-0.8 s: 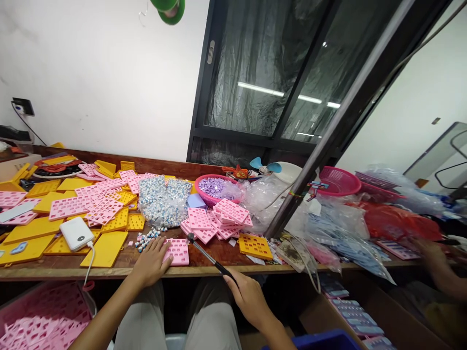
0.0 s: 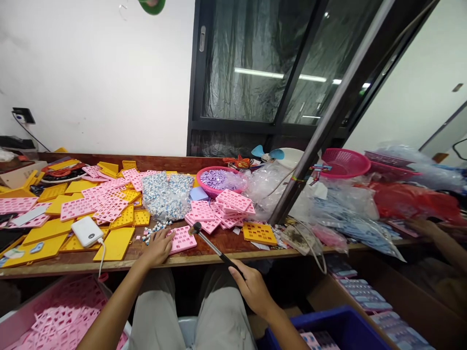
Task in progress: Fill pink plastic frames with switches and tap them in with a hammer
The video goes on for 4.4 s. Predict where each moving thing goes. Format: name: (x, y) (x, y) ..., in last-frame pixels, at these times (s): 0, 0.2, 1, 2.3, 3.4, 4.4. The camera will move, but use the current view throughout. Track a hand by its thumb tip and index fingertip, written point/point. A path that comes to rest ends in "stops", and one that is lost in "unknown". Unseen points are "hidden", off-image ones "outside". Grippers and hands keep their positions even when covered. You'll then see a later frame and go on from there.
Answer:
hammer with black handle: (216, 250) (202, 261) (208, 263) (215, 262) (215, 248) (250, 262)
pink plastic frame: (180, 239) (179, 240) (174, 240) (184, 245) (182, 248) (184, 230)
left hand: (171, 243)/(175, 235) (170, 244)/(175, 235) (174, 242)/(165, 241) (184, 235)/(185, 228) (176, 244)/(174, 235) (180, 240)/(181, 221)
right hand: (230, 271)/(223, 262) (219, 277)/(216, 274) (221, 280)/(217, 276) (225, 279)/(221, 275) (220, 262)/(217, 259) (262, 277)/(258, 275)

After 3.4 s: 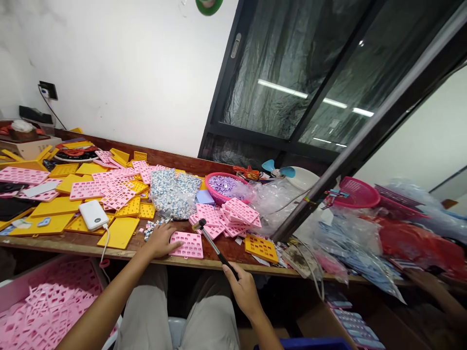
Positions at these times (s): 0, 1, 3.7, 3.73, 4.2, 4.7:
hammer with black handle: (217, 251) (250, 270) (258, 264) stops
pink plastic frame: (186, 245) (191, 228) hidden hidden hidden hidden
left hand: (182, 241)/(179, 231) (187, 237)/(190, 219) unknown
right hand: (225, 266)/(221, 262) (265, 288)/(259, 285) (201, 278)/(203, 277) (201, 278)/(202, 277) (209, 275)/(206, 277) (216, 280)/(210, 278)

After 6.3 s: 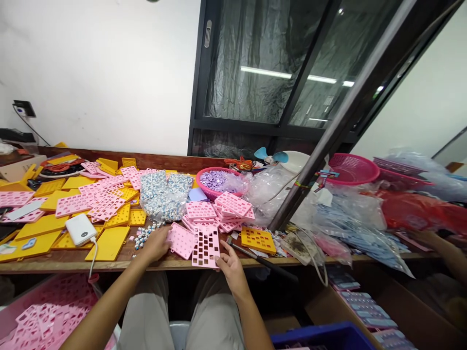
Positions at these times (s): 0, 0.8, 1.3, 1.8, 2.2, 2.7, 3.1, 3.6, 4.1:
pink frame plate with square holes: (206, 246) (199, 253) (193, 250) (188, 253) (183, 251) (182, 250) (182, 250) (180, 252) (177, 253)
pink plastic base tray: (181, 240) (181, 234) (187, 248) (187, 254) (182, 253) (181, 251) (181, 252) (178, 253) (176, 254)
left hand: (171, 240)/(175, 228) (181, 249)/(184, 224) (186, 274)/(185, 237) (181, 272)/(184, 241) (170, 267)/(176, 237) (171, 269)/(176, 236) (171, 270)/(175, 237) (175, 269)/(175, 237) (170, 266)/(176, 241)
right hand: (216, 252)/(221, 239) (207, 269)/(207, 253) (186, 274)/(188, 256) (196, 267)/(189, 243) (197, 264)/(183, 235) (199, 258)/(181, 234) (198, 260)/(181, 234) (191, 266)/(175, 239) (184, 275)/(176, 240)

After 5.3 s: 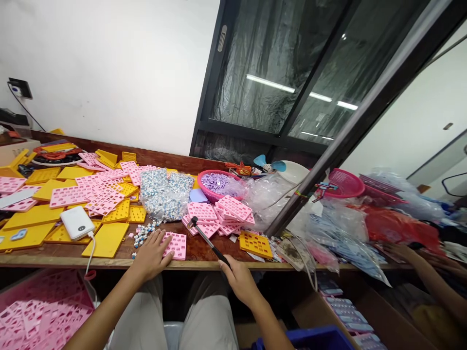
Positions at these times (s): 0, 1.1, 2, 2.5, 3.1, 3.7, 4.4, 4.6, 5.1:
hammer with black handle: (212, 245) (210, 260) (225, 264) (208, 264) (214, 269) (213, 268) (211, 274) (219, 267) (210, 270)
pink frame plate with square holes: (172, 246) (173, 245) (177, 244) (172, 238) (175, 243) (179, 245) (181, 246) (180, 249) (182, 251)
pink plastic base tray: (172, 248) (173, 247) (177, 246) (172, 240) (175, 245) (180, 247) (181, 248) (181, 251) (182, 253)
left hand: (172, 252)/(172, 236) (174, 252)/(172, 235) (173, 242)/(175, 234) (171, 240)/(168, 232) (182, 239)/(186, 230) (186, 238)/(185, 230) (189, 236)/(180, 230) stops
right hand: (220, 261)/(218, 263) (224, 275)/(222, 275) (234, 284)/(227, 281) (222, 282)/(221, 286) (224, 285)/(223, 289) (224, 287)/(224, 290) (225, 294)/(226, 298) (225, 287)/(223, 294) (217, 287)/(218, 297)

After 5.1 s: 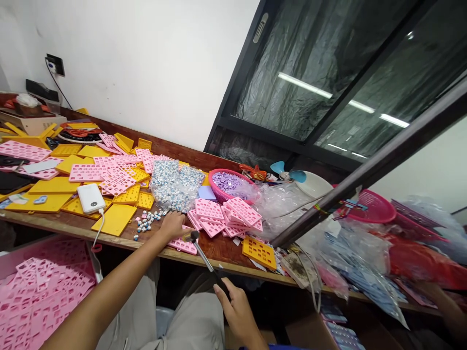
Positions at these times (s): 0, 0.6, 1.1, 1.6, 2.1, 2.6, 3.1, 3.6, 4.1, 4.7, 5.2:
hammer with black handle: (209, 265) (254, 271) (283, 265) (275, 254) (276, 258) stops
pink frame plate with square holes: (183, 242) (183, 236) (187, 237) (184, 244) (182, 233) (176, 230) stops
pink plastic base tray: (183, 244) (183, 238) (186, 239) (184, 246) (182, 235) (176, 232) stops
left hand: (193, 228)/(183, 224) (201, 254)/(200, 231) (187, 265)/(213, 255) (186, 256)/(187, 241) (178, 242)/(180, 227) (173, 237)/(174, 225) (139, 233)/(140, 233) (156, 222)/(158, 221) (169, 219)/(172, 217) (169, 216)/(176, 216) (167, 218)/(172, 219)
right hand: (215, 284)/(214, 293) (271, 292)/(274, 291) (295, 280)/(297, 281) (284, 262)/(290, 260) (193, 250)/(195, 230) (178, 253)/(184, 231) (148, 226)/(149, 224) (175, 215)/(174, 213) (173, 222)/(173, 220) (172, 220)/(171, 220) (171, 220)/(170, 221)

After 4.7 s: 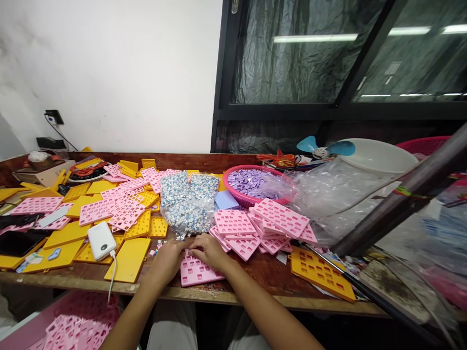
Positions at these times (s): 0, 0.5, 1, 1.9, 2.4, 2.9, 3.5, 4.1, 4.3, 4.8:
clear bag of blue and white switches: (188, 214) (188, 214) (188, 214) (184, 219) (182, 225) (187, 218) stops
left hand: (184, 249)/(193, 246) (182, 252)/(189, 251) (182, 253)/(187, 251) (184, 252)/(187, 254) (186, 253)/(188, 256) unknown
right hand: (189, 252)/(189, 253) (187, 253)/(187, 254) (187, 254)/(187, 254) (197, 217)/(193, 215) (192, 223)/(194, 212) (198, 215)/(198, 215) (192, 235)/(195, 235) (204, 250)/(206, 247) (226, 259)/(228, 257) (364, 269)/(363, 267)

